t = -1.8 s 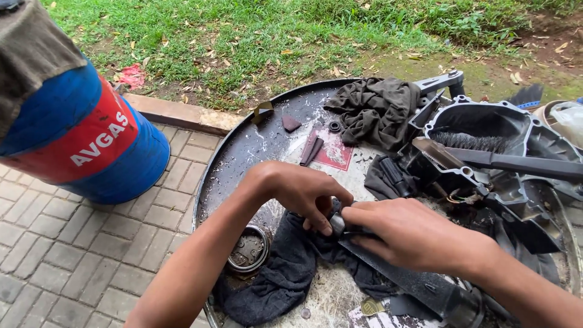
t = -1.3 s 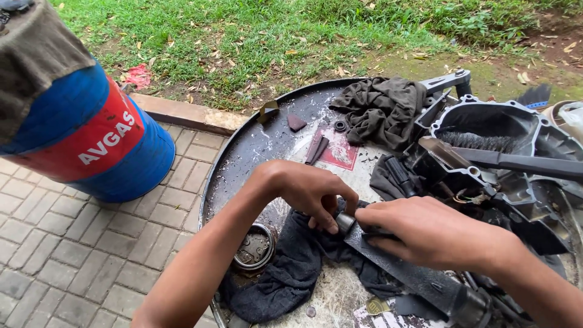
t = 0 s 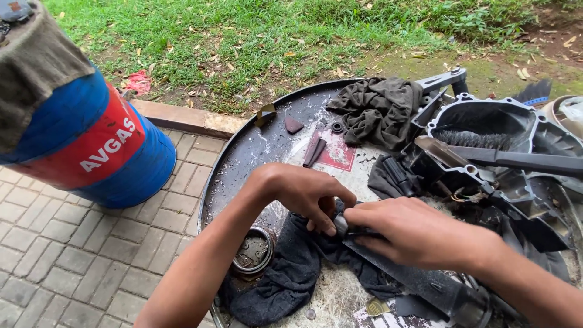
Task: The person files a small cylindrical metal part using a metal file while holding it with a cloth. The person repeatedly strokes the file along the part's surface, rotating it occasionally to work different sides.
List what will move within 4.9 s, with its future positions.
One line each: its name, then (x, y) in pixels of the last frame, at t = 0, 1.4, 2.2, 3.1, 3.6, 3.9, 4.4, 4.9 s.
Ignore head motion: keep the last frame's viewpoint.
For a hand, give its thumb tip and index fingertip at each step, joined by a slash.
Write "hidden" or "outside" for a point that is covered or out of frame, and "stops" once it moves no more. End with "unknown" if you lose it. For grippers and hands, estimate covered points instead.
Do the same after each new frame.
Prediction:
folded dark sandpaper piece: (363, 233) (376, 236) (361, 232) (378, 238) (363, 235) (362, 236) (377, 236) (362, 233)
right hand: (356, 247)/(361, 237) (373, 247)/(372, 237) (356, 244)/(360, 235) (381, 248)/(379, 236) (359, 246)/(367, 233) (360, 248)/(371, 235) (368, 250)/(371, 238) (356, 246)/(361, 234)

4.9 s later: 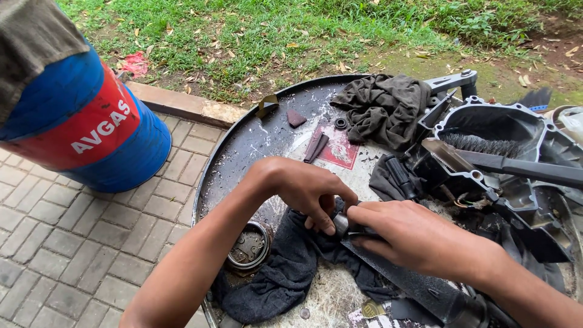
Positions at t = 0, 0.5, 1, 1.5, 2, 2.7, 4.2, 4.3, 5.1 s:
folded dark sandpaper piece: (362, 233) (371, 236) (375, 237) (378, 237) (360, 234) (374, 231) (366, 223) (372, 230) (376, 234)
right hand: (354, 246)/(361, 235) (361, 250)/(371, 242) (365, 251)/(366, 241) (363, 252)/(374, 242) (355, 246)/(359, 236) (364, 245)/(364, 231) (356, 238)/(357, 225) (356, 247)/(366, 235) (365, 245)/(356, 241)

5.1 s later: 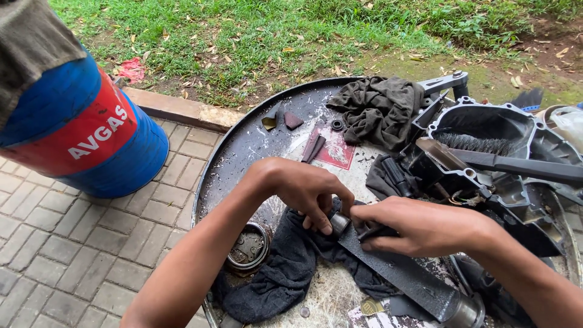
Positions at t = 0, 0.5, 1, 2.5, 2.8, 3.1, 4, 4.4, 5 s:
folded dark sandpaper piece: (373, 231) (365, 222) (373, 228) (387, 251) (387, 251) (391, 251) (397, 247) (389, 255) (399, 216)
left hand: (330, 235)/(345, 222) (333, 234)/(345, 221) (331, 235)/(345, 222) (328, 234)/(341, 222) (329, 233)/(344, 221) (329, 234)/(345, 221) (329, 233)/(344, 220) (329, 233)/(344, 220) (350, 226)/(340, 225)
right hand: (363, 243)/(354, 239) (361, 227)/(353, 227) (362, 238)/(357, 236) (382, 272)/(378, 239) (380, 273)/(376, 242) (388, 276)/(379, 244) (390, 268)/(386, 255) (383, 280)/(382, 250) (380, 236)/(371, 231)

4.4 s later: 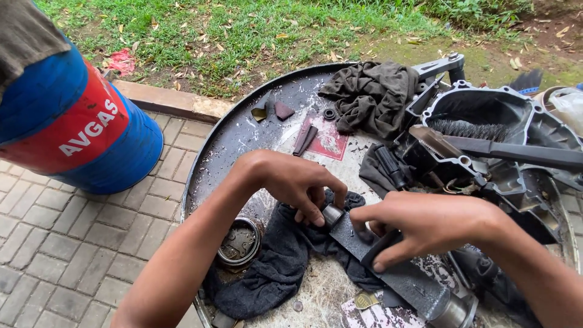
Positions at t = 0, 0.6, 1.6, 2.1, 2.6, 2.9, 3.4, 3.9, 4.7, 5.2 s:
folded dark sandpaper piece: (382, 247) (391, 208) (408, 240) (391, 230) (396, 234) (390, 233) (407, 241) (384, 232) (394, 226) (378, 247)
left hand: (320, 227)/(337, 212) (341, 219)/(332, 218) (349, 249)/(362, 218) (349, 250)/(356, 218) (342, 248)/(365, 221) (343, 251)/(365, 223) (342, 250)/(364, 225) (343, 252)/(365, 224) (341, 249)/(363, 219) (341, 251)/(368, 229)
right hand: (376, 272)/(375, 242) (371, 230)/(362, 224) (396, 254)/(386, 250) (385, 244)/(366, 228) (383, 251)/(372, 202) (377, 252)/(372, 219) (391, 261)/(380, 230) (368, 250)/(378, 233) (381, 245)/(385, 228) (367, 270)/(391, 242)

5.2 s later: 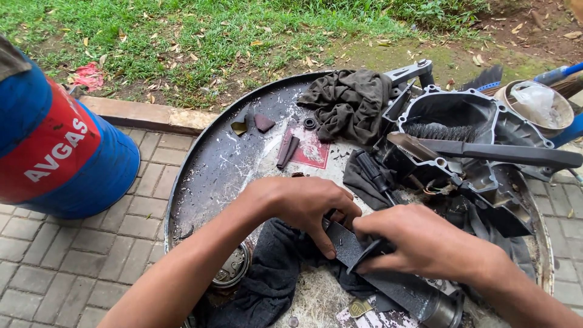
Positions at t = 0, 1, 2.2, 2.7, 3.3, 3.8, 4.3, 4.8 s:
folded dark sandpaper piece: (368, 252) (379, 243) (367, 261) (378, 244) (382, 243) (376, 251) (364, 261) (378, 243)
left hand: (332, 261)/(356, 236) (331, 259)/(350, 230) (331, 259)/(341, 230) (333, 258)/(347, 231) (332, 256)/(350, 231) (332, 261)/(350, 228) (330, 262)/(339, 230) (331, 260)/(358, 232)
right hand: (359, 276)/(379, 247) (367, 271)/(343, 222) (366, 269)/(369, 256) (370, 263)/(375, 245) (372, 259)/(372, 241) (380, 259)/(378, 250) (360, 274)/(363, 254) (369, 260)/(373, 235)

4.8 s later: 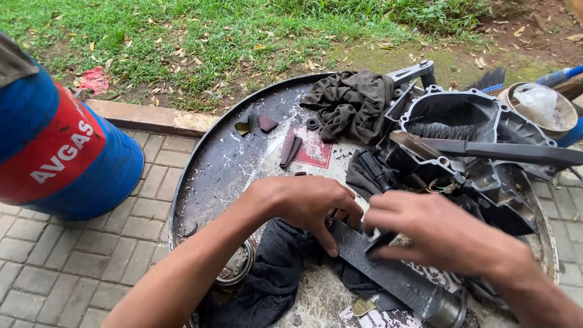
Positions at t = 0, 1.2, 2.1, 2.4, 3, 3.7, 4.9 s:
folded dark sandpaper piece: (381, 241) (389, 236) (377, 263) (376, 255) (375, 257) (373, 251) (371, 275)
left hand: (334, 258)/(360, 231) (334, 259)/(349, 229) (335, 258)/(350, 228) (333, 259)/(347, 230) (334, 259)/(355, 229) (332, 260)/(355, 230) (336, 257)/(357, 234)
right hand: (371, 259)/(375, 233) (373, 260)/(393, 229) (377, 265)/(371, 261) (368, 272)/(365, 241) (384, 260)/(362, 256) (373, 253)/(368, 257) (368, 272)/(365, 272)

